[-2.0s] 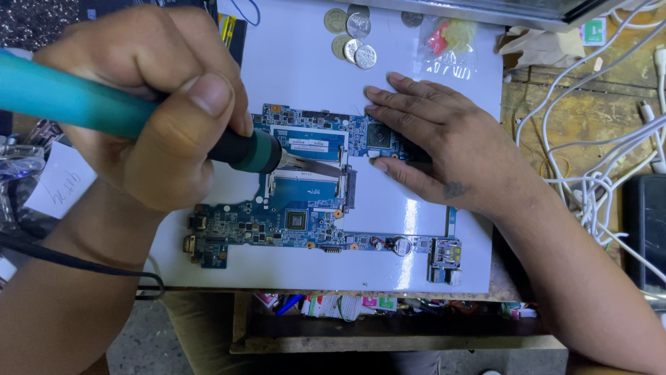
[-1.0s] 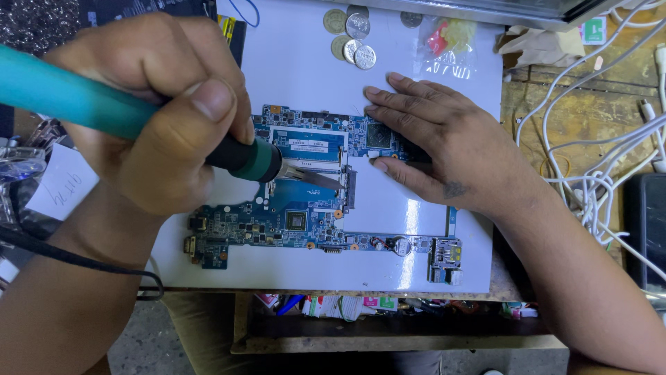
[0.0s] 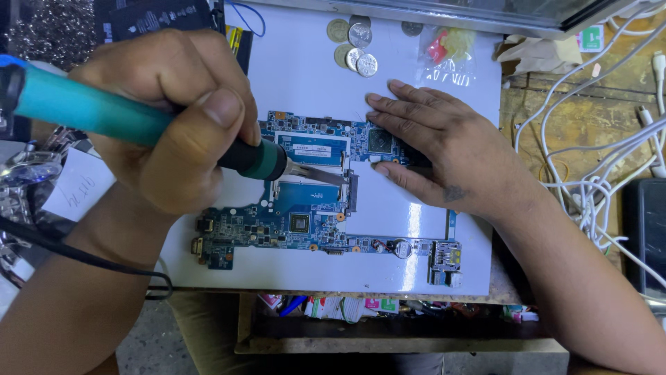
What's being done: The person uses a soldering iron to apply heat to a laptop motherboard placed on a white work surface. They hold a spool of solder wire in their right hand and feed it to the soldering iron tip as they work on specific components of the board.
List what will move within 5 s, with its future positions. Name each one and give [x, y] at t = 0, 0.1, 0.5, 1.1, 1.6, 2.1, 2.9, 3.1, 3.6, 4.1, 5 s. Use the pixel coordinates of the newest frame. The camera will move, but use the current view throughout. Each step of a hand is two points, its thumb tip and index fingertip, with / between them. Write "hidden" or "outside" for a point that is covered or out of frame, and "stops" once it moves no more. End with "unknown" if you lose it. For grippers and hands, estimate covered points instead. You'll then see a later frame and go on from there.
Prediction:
teal-handled soldering iron: [182, 135] [177, 134] [180, 105] [153, 134] [157, 122] [155, 129] [151, 120] [149, 120] [118, 114] [81, 68] [125, 77]
thin strand of solder wire: hidden hidden hidden hidden [478, 142] [478, 142] hidden hidden hidden [413, 151] [387, 132]
left hand: [225, 95]/[200, 130] [218, 87]/[195, 120] [201, 52]/[195, 96] [161, 72]/[158, 113] [169, 75]/[165, 116] [156, 62]/[158, 105] [154, 58]/[151, 103] [157, 55]/[152, 100] [110, 47]/[113, 92] outside/[67, 35] outside/[111, 59]
right hand: [380, 168]/[372, 113] [380, 169]/[372, 115] [398, 158]/[399, 124] outside/[425, 364] [386, 182]/[401, 163] [381, 261]/[385, 233] [421, 249]/[425, 206] [399, 200]/[405, 135] [410, 175]/[413, 148] [432, 157]/[429, 147] [408, 148]/[412, 132]

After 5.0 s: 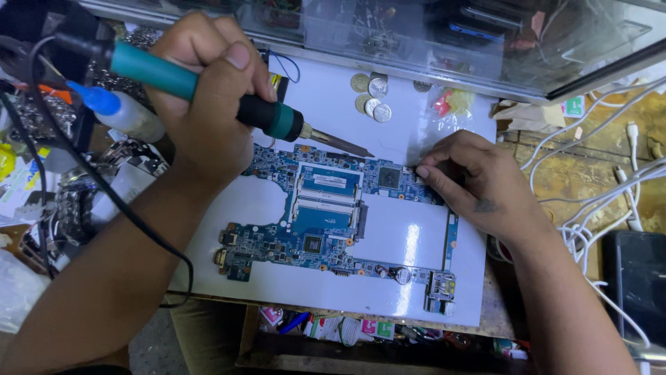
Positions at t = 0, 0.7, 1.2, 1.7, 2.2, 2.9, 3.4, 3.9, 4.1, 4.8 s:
teal-handled soldering iron: [231, 102] [234, 109] [243, 109] [236, 109] [224, 103] [226, 102] [239, 102] [249, 105] [252, 107] [258, 124]
blue laptop motherboard: [332, 220] [332, 220] [332, 220] [332, 220] [333, 220] [348, 213] [366, 209] [378, 206] stops
thin strand of solder wire: [404, 160] [444, 144] [475, 127] hidden hidden hidden hidden hidden hidden hidden
left hand: [234, 49]/[223, 89] [236, 61]/[228, 87] [231, 54]/[224, 80] [232, 56]/[227, 86] [225, 48]/[218, 82] [234, 48]/[239, 92] [249, 48]/[257, 83] [255, 58]/[260, 80] [262, 61]/[266, 87] [276, 76]/[277, 110]
right hand: [421, 174]/[424, 162] [459, 147]/[450, 145] [500, 128]/[485, 128] [427, 186]/[430, 161] [412, 210]/[414, 166] [426, 202]/[432, 157] [440, 196]/[449, 155] [453, 192]/[460, 149] stops

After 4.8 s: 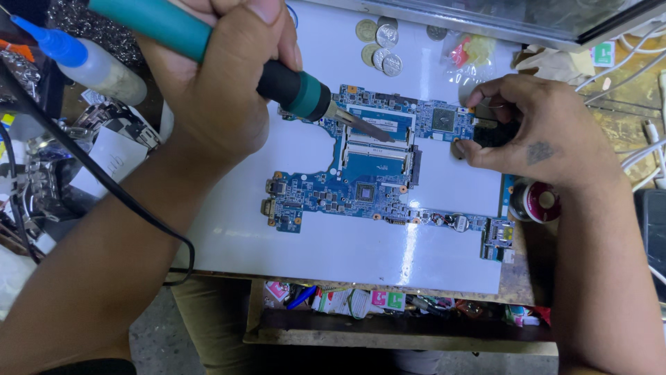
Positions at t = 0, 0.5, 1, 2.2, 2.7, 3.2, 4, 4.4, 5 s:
teal-handled soldering iron: [245, 69] [246, 87] [263, 97] [261, 104] [269, 108] [245, 95] [238, 80] [246, 88] [247, 90]
blue laptop motherboard: [387, 169] [376, 170] [367, 170] [366, 169] stops
left hand: outside/[268, 49] [278, 30]/[264, 75] [300, 51]/[279, 89] [293, 53]/[274, 94] [302, 63]/[281, 97] [267, 40]/[250, 81] [259, 20]/[246, 64] [279, 37]/[262, 79] [279, 43]/[261, 80]
right hand: [465, 154]/[477, 105] [449, 156]/[470, 109] [438, 156]/[461, 110] [433, 154]/[458, 107] [433, 154]/[458, 106] [462, 112]/[468, 101] [426, 157]/[423, 146] [422, 164]/[423, 152] [416, 163]/[418, 150]

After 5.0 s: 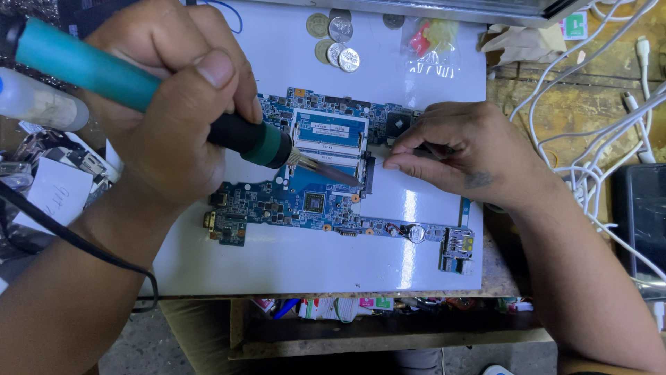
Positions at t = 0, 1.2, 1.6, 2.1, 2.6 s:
teal-handled soldering iron: [187, 112] [175, 107] [175, 106] stops
thin strand of solder wire: [381, 162] [405, 105] [428, 87] [409, 103] [389, 131]
left hand: [215, 60]/[205, 99] [197, 46]/[186, 93] [200, 46]/[189, 94] [194, 41]/[187, 87] [188, 41]/[183, 91]
right hand: [394, 167]/[395, 153] [418, 116]/[413, 102] [434, 87]/[448, 83] [421, 110]/[424, 101] [401, 130]/[405, 120]

